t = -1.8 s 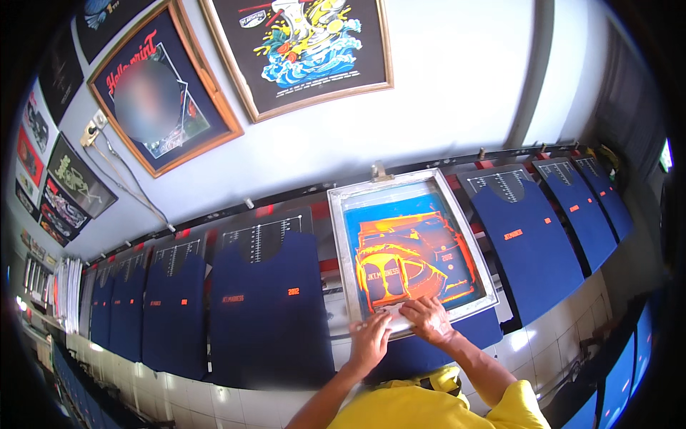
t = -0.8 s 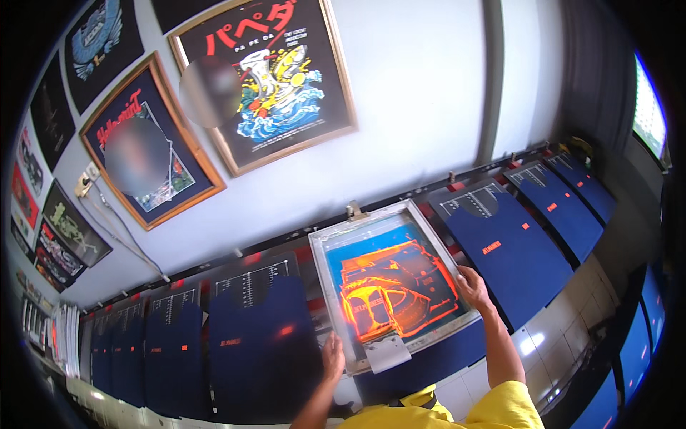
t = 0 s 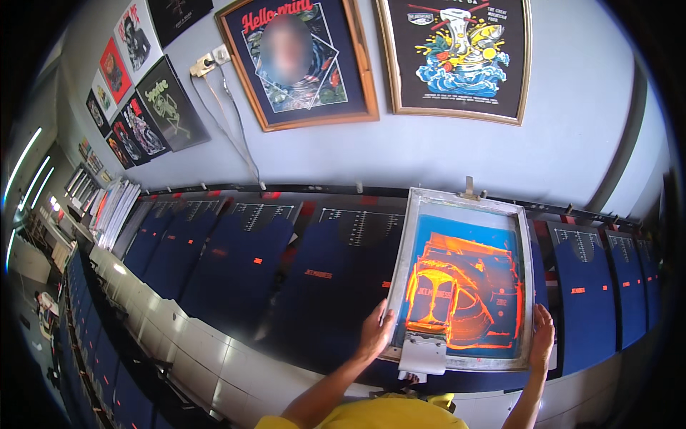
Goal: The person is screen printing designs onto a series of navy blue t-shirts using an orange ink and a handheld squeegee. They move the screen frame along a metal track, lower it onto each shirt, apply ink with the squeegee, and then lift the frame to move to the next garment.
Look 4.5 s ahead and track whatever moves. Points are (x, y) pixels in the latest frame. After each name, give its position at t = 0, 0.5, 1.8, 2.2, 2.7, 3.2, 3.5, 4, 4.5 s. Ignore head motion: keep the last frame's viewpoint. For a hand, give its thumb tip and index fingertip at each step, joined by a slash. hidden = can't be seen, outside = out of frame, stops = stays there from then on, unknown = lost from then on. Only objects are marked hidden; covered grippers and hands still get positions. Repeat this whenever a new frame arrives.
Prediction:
metal screen printing frame: (465, 281) (357, 277) (357, 267) stops
small metal squeegee: (423, 355) (309, 334) (311, 321) (307, 320) (327, 270) (316, 293) (311, 305) (322, 265) (318, 279)
left hand: (392, 310)/(386, 300) (287, 292)/(289, 286) (288, 282)/(290, 277) (281, 329)/(288, 333) (310, 328)/(317, 340) (306, 331)/(316, 341) (281, 314)/(286, 305) (308, 266)/(313, 260) (307, 282)/(311, 272)
right hand: (550, 322)/(540, 306) (444, 315)/(440, 302) (417, 298)/(424, 287) (316, 343)/(310, 318) (332, 280)/(331, 271) (327, 300)/(323, 289) (321, 320)/(316, 303) (331, 277)/(330, 265) (328, 286)/(327, 278)

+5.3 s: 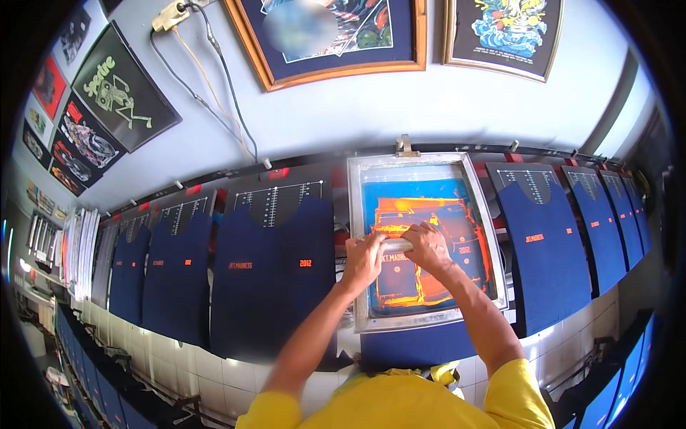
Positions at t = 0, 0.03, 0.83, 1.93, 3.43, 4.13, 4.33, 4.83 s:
metal screen printing frame: (422, 240) (422, 240) (422, 240) (415, 240) (278, 250) (279, 250) (278, 250) (273, 250)
small metal squeegee: (394, 245) (395, 244) (402, 313) (393, 324) (254, 315) (259, 313) (254, 315) (249, 316)
left hand: (383, 250)/(385, 240) (383, 252)/(385, 242) (382, 326)/(384, 312) (351, 292)/(336, 278) (230, 283)/(228, 274) (228, 297)/(229, 286) (225, 295)/(227, 285) (217, 297)/(219, 289)
right hand: (406, 249)/(403, 239) (407, 252)/(404, 241) (414, 326)/(423, 300) (515, 271)/(500, 258) (350, 283)/(356, 268) (353, 276)/(364, 259) (351, 276)/(363, 258) (333, 284)/(346, 265)

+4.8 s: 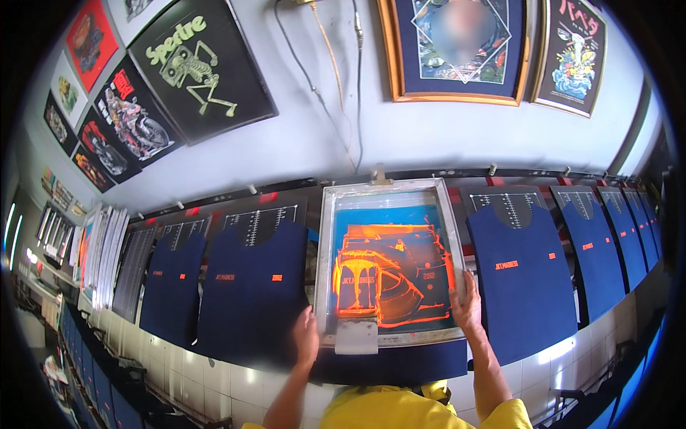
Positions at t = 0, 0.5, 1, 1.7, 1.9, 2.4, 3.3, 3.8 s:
small metal squeegee: (357, 336) (361, 330) (364, 257) (356, 322) (358, 293) (357, 327) (358, 278) (360, 329)
left hand: (311, 317)/(310, 308) (344, 355)/(354, 360) (362, 344)/(368, 353) (337, 333)/(338, 318) (345, 301)/(347, 288) (342, 331)/(348, 319) (346, 284)/(347, 273) (348, 343)/(348, 330)
right hand: (450, 294)/(461, 274) (377, 346)/(363, 325) (375, 266)/(370, 255) (376, 329)/(371, 315) (372, 296)/(370, 290) (374, 329)/(369, 322) (369, 283)/(371, 278) (372, 343)/(368, 324)

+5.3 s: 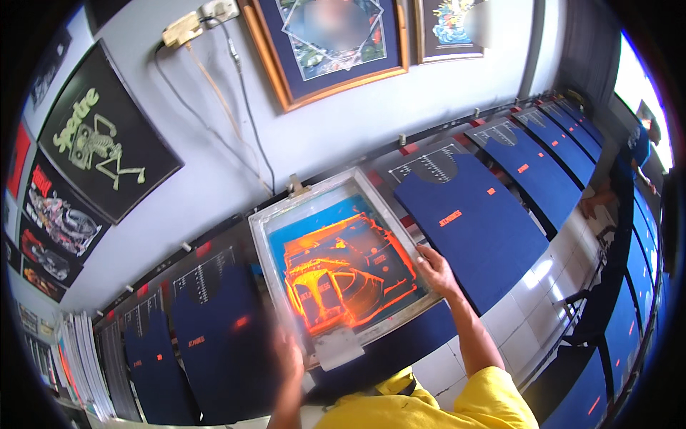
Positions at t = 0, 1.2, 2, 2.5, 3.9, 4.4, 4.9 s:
small metal squeegee: (337, 346) (342, 350) (343, 348) (347, 345) (330, 318) (315, 300) (338, 328)
left hand: (292, 329)/(288, 322) (285, 337)/(278, 335) (291, 336)/(285, 334) (293, 350)/(284, 344) (349, 357)/(353, 351) (306, 313)/(302, 301) (327, 341)/(322, 327)
right hand: (421, 259)/(419, 249) (422, 246)/(407, 245) (415, 245)/(403, 242) (389, 289)/(385, 268) (348, 319)/(335, 312) (325, 298)/(319, 294) (346, 321)/(338, 317)

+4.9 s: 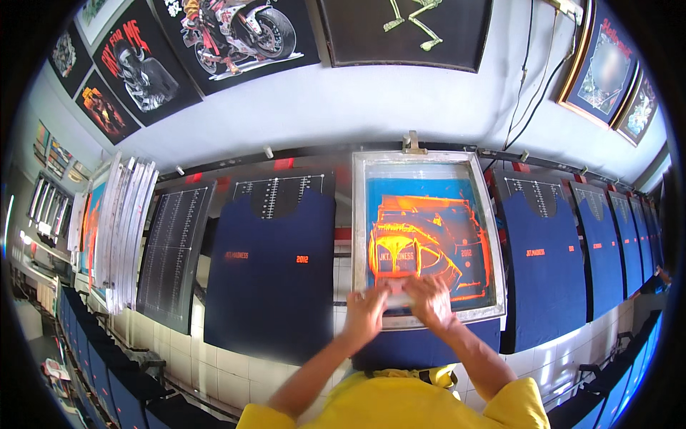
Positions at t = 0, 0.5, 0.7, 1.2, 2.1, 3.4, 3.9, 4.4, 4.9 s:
metal screen printing frame: (424, 237) (424, 237) (424, 237) (424, 237) (420, 236) (355, 245) (273, 247) (270, 240) (268, 239)
small metal squeegee: (397, 294) (394, 305) (397, 290) (400, 289) (389, 310) (332, 328) (262, 311) (258, 303) (260, 305)
left hand: (382, 302)/(387, 288) (381, 315)/(387, 299) (380, 302)/(389, 287) (384, 301)/(390, 287) (345, 291)/(338, 276) (278, 293)/(276, 280) (221, 278)/(224, 270) (221, 270)/(224, 262) (225, 273)/(226, 265)
right hand: (411, 296)/(408, 287) (413, 308)/(407, 299) (412, 292)/(408, 286) (414, 296)/(409, 284) (493, 270)/(501, 259) (466, 290)/(458, 265) (360, 282)/(359, 264) (351, 274)/(356, 258) (347, 276)/(355, 260)

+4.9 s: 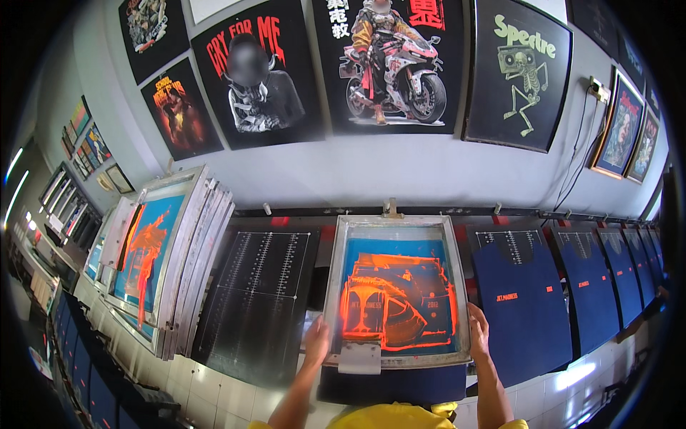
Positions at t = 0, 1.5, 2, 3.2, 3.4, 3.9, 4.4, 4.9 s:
small metal squeegee: (360, 357) (381, 281) (366, 327) (366, 332) (365, 294) (365, 337) (367, 338) (367, 354)
left hand: (326, 325)/(321, 316) (363, 371)/(375, 378) (369, 372)/(379, 375) (352, 343)/(359, 330) (354, 298)/(358, 290) (353, 349)/(359, 335) (355, 345)/(360, 333) (344, 364)/(346, 349)
right hand: (472, 317)/(470, 305) (389, 293)/(392, 283) (380, 332)/(376, 321) (380, 336)/(378, 330) (379, 301)/(376, 293) (379, 341)/(377, 335) (380, 344)/(378, 333) (380, 368)/(388, 346)

